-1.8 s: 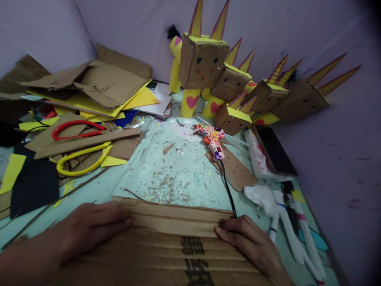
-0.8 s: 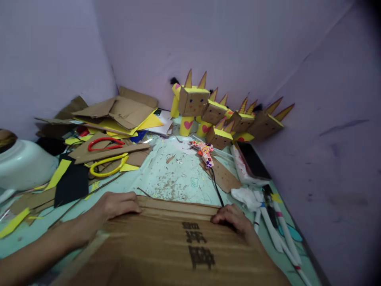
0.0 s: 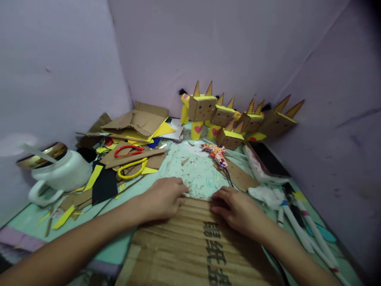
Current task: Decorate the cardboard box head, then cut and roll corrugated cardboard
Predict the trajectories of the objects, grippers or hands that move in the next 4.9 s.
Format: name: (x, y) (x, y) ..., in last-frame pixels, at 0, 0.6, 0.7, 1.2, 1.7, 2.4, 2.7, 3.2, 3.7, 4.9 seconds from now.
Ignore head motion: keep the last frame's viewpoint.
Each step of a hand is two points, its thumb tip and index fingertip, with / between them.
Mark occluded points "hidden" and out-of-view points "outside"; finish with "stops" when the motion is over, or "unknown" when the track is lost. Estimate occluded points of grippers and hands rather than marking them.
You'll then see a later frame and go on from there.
corrugated cardboard sheet with printed characters: (193, 250) (192, 232) (192, 231) (192, 236) (189, 236) (185, 216) (186, 211) (199, 179) (201, 159) (215, 153)
left hand: (177, 200)/(180, 202) (188, 192)/(191, 197) (190, 193)/(191, 196) (186, 202)/(192, 201) (177, 190)/(179, 193) (169, 185)/(170, 189) (164, 177)/(163, 181) (164, 160)/(162, 163) (164, 162)/(162, 163) (168, 168)/(169, 166)
right hand: (214, 209)/(210, 205) (213, 199)/(206, 200) (211, 199)/(205, 200) (208, 201)/(206, 201) (222, 203)/(216, 203) (217, 186)/(208, 185) (229, 176)/(220, 173) (263, 165)/(231, 163) (228, 192)/(214, 174) (246, 181)/(240, 164)

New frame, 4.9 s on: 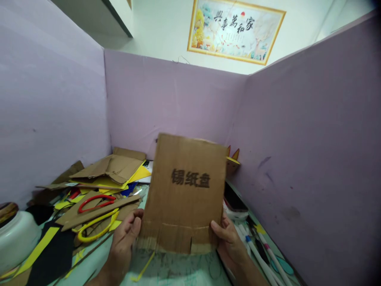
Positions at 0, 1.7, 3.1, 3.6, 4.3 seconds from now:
corrugated cardboard sheet with printed characters: (186, 195) (170, 244) (169, 260) stops
left hand: (143, 216)/(146, 214) outside outside outside outside
right hand: (212, 219)/(208, 203) outside outside outside outside

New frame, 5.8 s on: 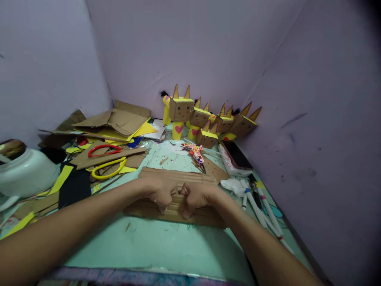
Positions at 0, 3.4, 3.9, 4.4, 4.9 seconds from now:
corrugated cardboard sheet with printed characters: (177, 196) (168, 186) (168, 186) (167, 194) (171, 201)
folded cardboard piece with white label: (113, 122) hidden (84, 81) (112, 122) (111, 120)

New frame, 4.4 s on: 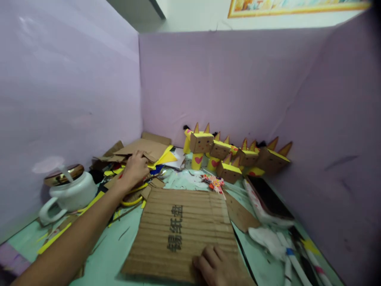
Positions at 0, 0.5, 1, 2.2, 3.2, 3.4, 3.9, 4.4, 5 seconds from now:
corrugated cardboard sheet with printed characters: (183, 230) (188, 242) (188, 234) (190, 240) (193, 240) (191, 239) (192, 257) (192, 258) (189, 250)
left hand: (157, 161)/(157, 160) outside/(185, 285) (164, 278)/(176, 279) (167, 268)/(187, 258) (176, 249)/(183, 246) (170, 253)/(184, 248) (167, 260)/(183, 257) (175, 226)/(189, 213) (179, 233)/(181, 237)
right hand: (201, 256)/(198, 265) outside outside (209, 278)/(193, 261) (199, 266)/(190, 251) (197, 263)/(191, 246) (202, 278)/(194, 263) (200, 229)/(200, 218) (200, 243)/(204, 254)

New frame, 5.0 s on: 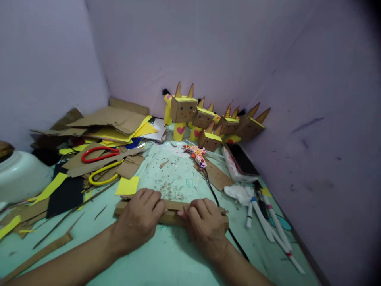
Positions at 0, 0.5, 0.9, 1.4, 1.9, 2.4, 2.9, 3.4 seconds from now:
corrugated cardboard sheet with printed characters: (172, 213) (172, 215) (181, 194) (208, 192) (218, 203) (208, 187) (201, 176) (187, 190)
left hand: (161, 204)/(164, 207) (148, 220)/(165, 212) (155, 204)/(179, 200) (209, 210)/(206, 203) (233, 172)/(248, 174) (208, 201)/(219, 197) (198, 233)/(202, 212) (180, 190)/(179, 186)
right hand: (182, 210)/(186, 217) (184, 224)/(183, 223) (180, 208)/(179, 191) (230, 194)/(210, 166) (260, 171)/(253, 160) (203, 177)/(207, 173) (180, 183)/(191, 181) (199, 175)/(190, 172)

